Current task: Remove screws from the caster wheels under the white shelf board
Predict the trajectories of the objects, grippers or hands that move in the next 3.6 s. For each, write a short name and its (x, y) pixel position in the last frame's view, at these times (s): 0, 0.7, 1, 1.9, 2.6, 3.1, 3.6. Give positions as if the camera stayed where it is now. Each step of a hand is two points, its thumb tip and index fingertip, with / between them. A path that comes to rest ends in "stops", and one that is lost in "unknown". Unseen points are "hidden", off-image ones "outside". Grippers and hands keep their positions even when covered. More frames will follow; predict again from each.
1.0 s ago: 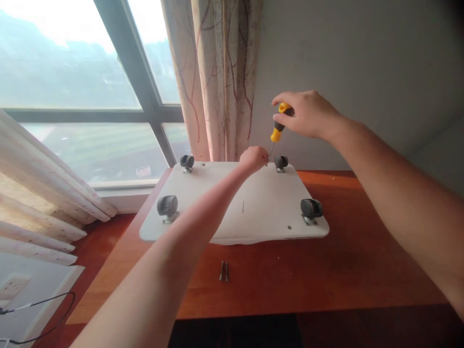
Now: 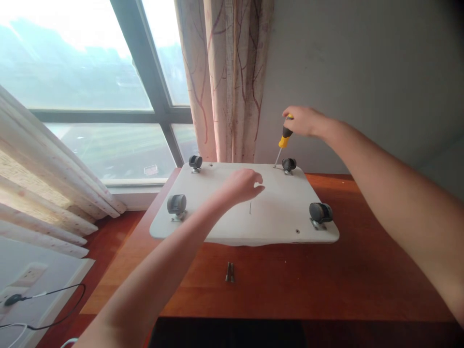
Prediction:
left hand: (261, 188)/(261, 186) (212, 258)/(221, 233) stops

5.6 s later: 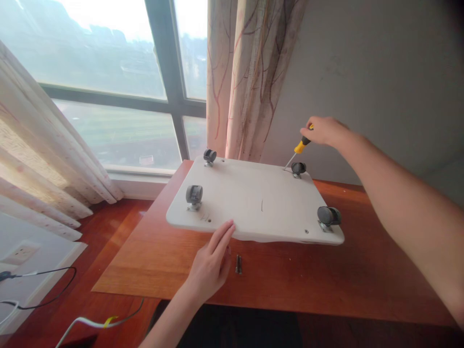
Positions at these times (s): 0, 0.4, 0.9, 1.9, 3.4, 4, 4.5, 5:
yellow and black screwdriver: (302, 145) (303, 146) (301, 145) (303, 146) (322, 190) (315, 270) (311, 270) (308, 273)
long metal screw: (237, 265) (237, 265) (237, 265) (237, 265) (237, 265) (238, 261) (238, 258) (216, 234)
left hand: (224, 250)/(234, 226) (224, 250)/(235, 226) (224, 251)/(234, 226) (224, 251)/(234, 227) (223, 260)/(237, 246) (235, 272)/(241, 268) (233, 263)/(239, 266) (210, 243)/(215, 239)
right hand: (299, 134)/(302, 132) (303, 131)/(310, 131) (299, 133)/(308, 130) (302, 134)/(310, 130) (334, 176)/(337, 166) (334, 266)/(331, 254) (329, 266)/(328, 257) (327, 268)/(326, 259)

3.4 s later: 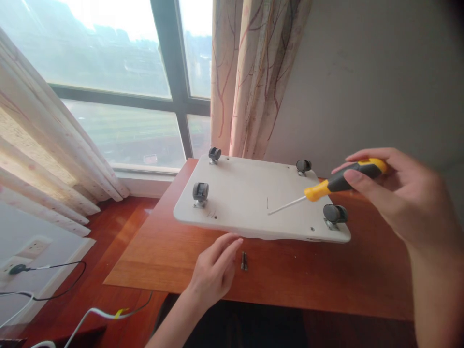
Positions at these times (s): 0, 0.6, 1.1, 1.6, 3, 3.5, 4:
yellow and black screwdriver: (330, 187) (322, 267) (318, 267) (315, 269) hidden (187, 177) (192, 178)
long metal screw: (243, 261) (244, 257) (244, 254) (224, 230) (222, 217) stops
left hand: (230, 256)/(243, 242) (240, 267)/(246, 264) (239, 259)/(245, 262) (217, 239)/(221, 235) unknown
right hand: (344, 172)/(346, 162) (341, 263)/(338, 251) (336, 262)/(335, 254) (334, 265)/(333, 256) (294, 264)/(292, 237) (292, 259)/(294, 237) (289, 258)/(294, 234)

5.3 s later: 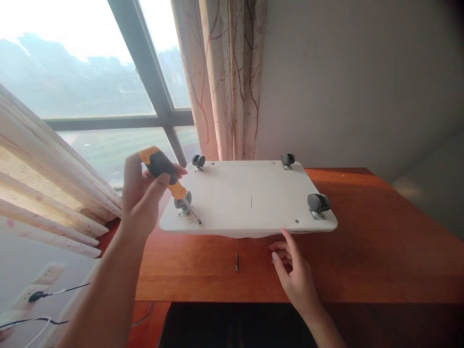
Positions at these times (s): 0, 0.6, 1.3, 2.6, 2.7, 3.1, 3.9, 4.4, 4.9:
yellow and black screwdriver: (170, 182) (172, 183) (171, 183) (177, 186) (176, 183) (175, 189) stops
left hand: (169, 177)/(160, 158) (157, 165)/(163, 152) (144, 161)/(153, 146) (187, 174)/(166, 152) (174, 169)/(163, 147) (172, 168)/(155, 155) (168, 169)/(162, 155) (158, 171)/(152, 154) (166, 171)/(152, 161)

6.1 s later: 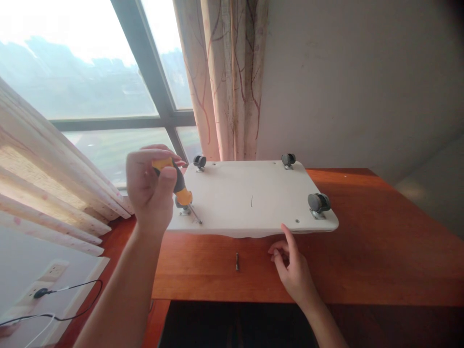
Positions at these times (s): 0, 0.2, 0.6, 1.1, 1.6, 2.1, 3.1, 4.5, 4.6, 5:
left hand: (174, 169)/(169, 157) (180, 169)/(170, 156) (180, 167)/(165, 156) (175, 167)/(170, 154) (171, 167)/(169, 154) (161, 168)/(167, 154) (166, 172)/(166, 157) (184, 173)/(170, 150) (176, 172)/(170, 152) (165, 172)/(170, 155)

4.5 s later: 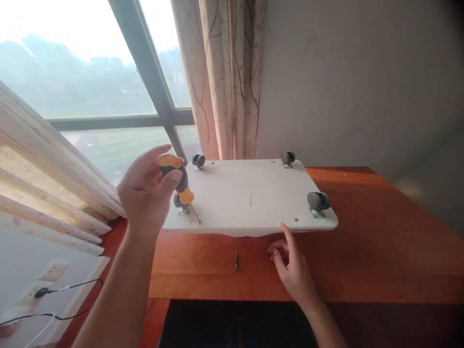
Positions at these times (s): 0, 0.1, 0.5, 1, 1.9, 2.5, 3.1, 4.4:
yellow and black screwdriver: (182, 188) (179, 188) (176, 188) (172, 190) (177, 147) (188, 139) (194, 135) (201, 129)
long metal screw: (236, 260) (236, 260) (236, 260) (236, 260) (218, 176) (213, 163) (206, 160) (213, 160)
left hand: (180, 172)/(166, 149) (172, 171)/(165, 150) (161, 171)/(166, 154) (163, 184)/(155, 153) (188, 145)/(167, 124) (196, 139)/(183, 119) (201, 135)/(189, 117) (201, 124)/(194, 109)
right hand: (276, 252)/(280, 224) (277, 252)/(280, 224) (277, 251)/(280, 224) (249, 272)/(240, 264) (221, 176)/(220, 176) (206, 157)/(210, 157) (246, 170)/(242, 168) (275, 240)/(281, 223)

